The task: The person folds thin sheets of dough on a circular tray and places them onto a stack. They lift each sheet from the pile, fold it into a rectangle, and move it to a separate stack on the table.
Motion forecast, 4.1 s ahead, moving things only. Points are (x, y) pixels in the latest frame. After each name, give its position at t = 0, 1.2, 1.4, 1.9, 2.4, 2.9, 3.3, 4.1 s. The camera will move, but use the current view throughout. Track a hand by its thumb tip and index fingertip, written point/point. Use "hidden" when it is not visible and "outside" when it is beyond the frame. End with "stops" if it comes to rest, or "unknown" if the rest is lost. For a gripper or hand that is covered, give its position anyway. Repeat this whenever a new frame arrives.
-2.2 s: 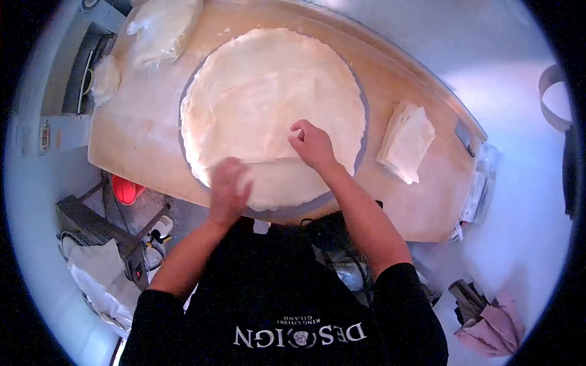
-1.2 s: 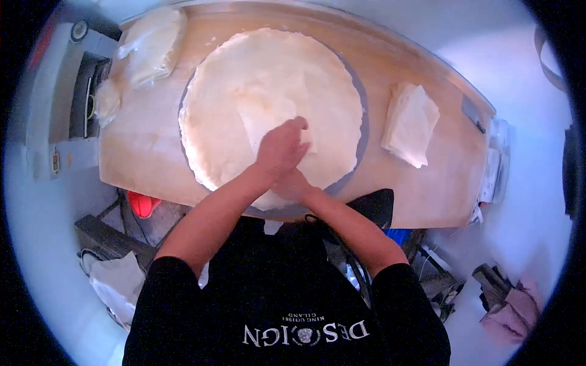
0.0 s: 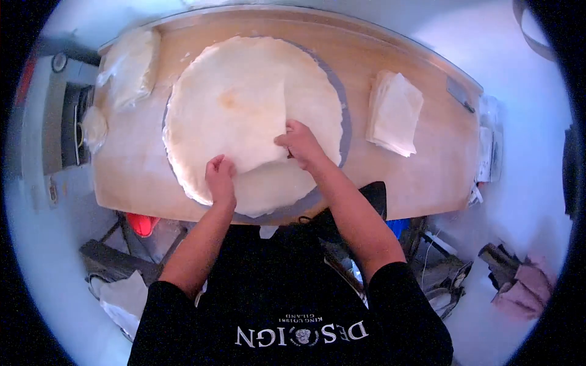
thin pale dough sheet: (255, 124) (401, 112) stops
thin pale dough sheet: (211, 114) (211, 114) (211, 114) (211, 114) (211, 114) (258, 125) stops
left hand: (226, 158)/(226, 157) (386, 137)/(385, 112) (388, 163)/(402, 146) (368, 155)/(378, 144) (254, 205)/(256, 200) (227, 208)/(229, 203) (224, 208)/(227, 202) (243, 190)/(244, 184)
right hand: (276, 141)/(277, 130) (415, 135)/(426, 128) (390, 101)/(402, 83) (370, 94)/(374, 87) (329, 89)/(332, 82) (326, 86)/(329, 84) (325, 85)/(326, 82) (317, 98)/(320, 95)

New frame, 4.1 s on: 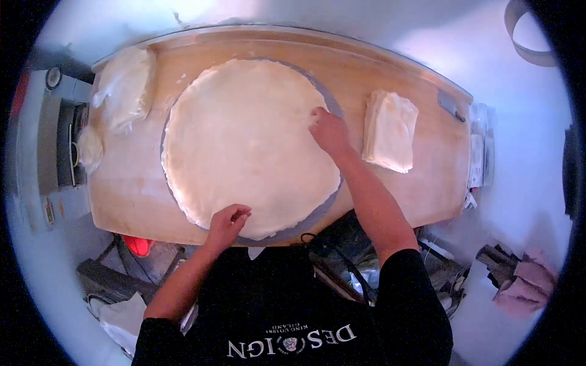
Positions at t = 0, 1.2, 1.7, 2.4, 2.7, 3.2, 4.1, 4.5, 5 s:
thin pale dough sheet: (251, 146) (266, 129) (243, 125) (210, 124) (162, 158) (139, 90) (317, 159) (261, 79) (260, 159)
left hand: (247, 215)/(248, 209) (260, 133)/(262, 128) (223, 103)/(231, 103) (202, 111)/(238, 88) (174, 110)/(197, 82) (124, 101)/(121, 58) (229, 160)/(235, 145) (83, 163)/(82, 134) (206, 233)/(212, 226)
right hand: (316, 123)/(318, 118) (303, 176)/(302, 169) (259, 179)/(263, 175) (184, 175)/(195, 174) (123, 112)/(143, 105) unknown

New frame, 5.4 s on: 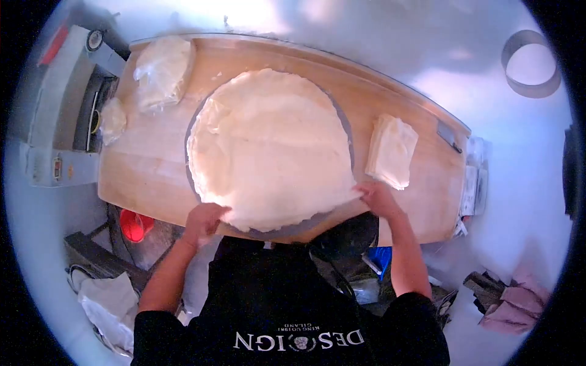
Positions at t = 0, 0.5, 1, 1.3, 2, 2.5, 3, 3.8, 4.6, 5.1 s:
thin pale dough sheet: (279, 169) (275, 136) (279, 140) (281, 143) (279, 158) (264, 157) (258, 162) (279, 153) (286, 159) (284, 155)
left hand: (219, 217)/(226, 208) (224, 170)/(212, 150) (209, 169)/(203, 144) (200, 179)/(199, 150) (291, 204)/(299, 177) (298, 209)/(302, 200) (275, 215)/(272, 191) (278, 196)/(275, 189) (261, 145)/(275, 133) (269, 175)/(274, 167)
right hand: (360, 197)/(356, 190) (345, 144)/(352, 140) (350, 157)/(352, 160) (365, 167)/(364, 165) (355, 177)/(355, 176) (277, 178)/(274, 171) (296, 141)/(294, 134) (284, 175)/(282, 179) (301, 185)/(305, 184) (304, 182)/(310, 179)

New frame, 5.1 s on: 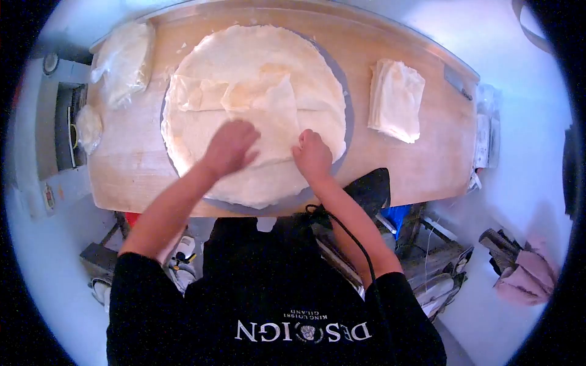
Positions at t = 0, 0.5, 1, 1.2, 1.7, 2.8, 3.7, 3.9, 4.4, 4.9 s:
thin pale dough sheet: (266, 121) (264, 123) (327, 147) (358, 153) (436, 100) (401, 97) stops
thin pale dough sheet: (252, 69) (252, 69) (252, 69) (252, 69) (252, 69) (252, 69) (227, 111) (226, 114) (227, 118) (220, 121)
left hand: (252, 147)/(256, 138) (243, 169)/(243, 159) (308, 189)/(291, 153) (326, 184)/(327, 164) (419, 104)/(416, 90) (380, 140)/(393, 127) (230, 199)/(232, 185) (229, 193)/(230, 187) (230, 194)/(231, 190) (238, 213)/(239, 208)
right hand: (296, 147)/(304, 143) (292, 141)/(297, 133) (353, 152)/(346, 135) (387, 168)/(384, 150) (470, 124)/(464, 107) (388, 81)/(397, 65) (325, 66)/(328, 60) (272, 152)/(271, 149) (262, 200)/(260, 196) (258, 185)/(259, 182)

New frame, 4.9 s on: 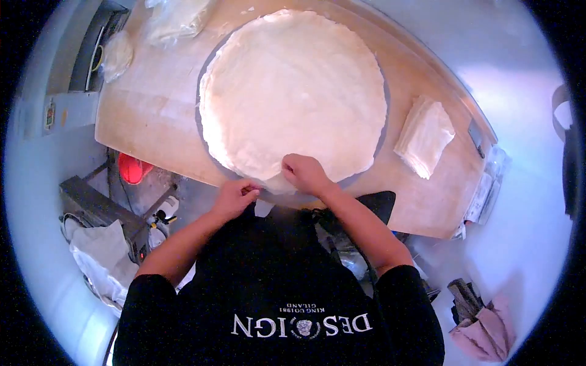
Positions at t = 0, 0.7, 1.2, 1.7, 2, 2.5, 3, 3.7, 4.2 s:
thin pale dough sheet: (293, 98) (291, 99) (287, 100) (286, 101) (285, 100) (285, 100) (286, 99) (294, 95) (301, 86)
left hand: (255, 192)/(256, 187) (260, 176)/(264, 171) (248, 163)/(253, 163) (241, 161)/(246, 161) (243, 162)/(248, 163) (246, 163)/(250, 166) (242, 171)/(244, 174) (263, 192)/(268, 183) (281, 181)/(286, 164)
right hand: (285, 171)/(287, 169) (268, 173)/(268, 164) (274, 162)/(280, 161) (255, 162)/(258, 161) (255, 163)/(257, 164) (254, 164)/(256, 167) (282, 130)/(284, 134) (310, 107)/(310, 110) (305, 102)/(309, 110)

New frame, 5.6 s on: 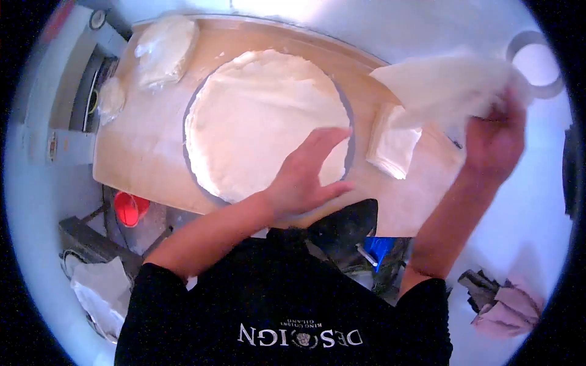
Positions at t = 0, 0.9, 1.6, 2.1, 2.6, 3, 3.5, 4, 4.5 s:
thin pale dough sheet: (449, 87) (288, 161) (303, 85) (280, 163) (280, 155) (281, 138) (280, 140) (295, 105) (279, 150)
left hand: (348, 186)/(346, 135) (319, 191)/(345, 100) (184, 74)/(210, 45) (233, 210)/(240, 202) (223, 188)/(220, 177) (231, 174)/(218, 155) (209, 171)/(206, 146) (166, 103)/(164, 80) (188, 174)/(192, 154)
right hand: (513, 97)/(505, 72) (309, 169)/(302, 105) (425, 110)/(421, 106) (345, 194)/(346, 190) (356, 159)/(356, 160) (342, 149)/(347, 150) (354, 159)/(356, 160) (442, 104)/(438, 106) (375, 173)/(375, 175)

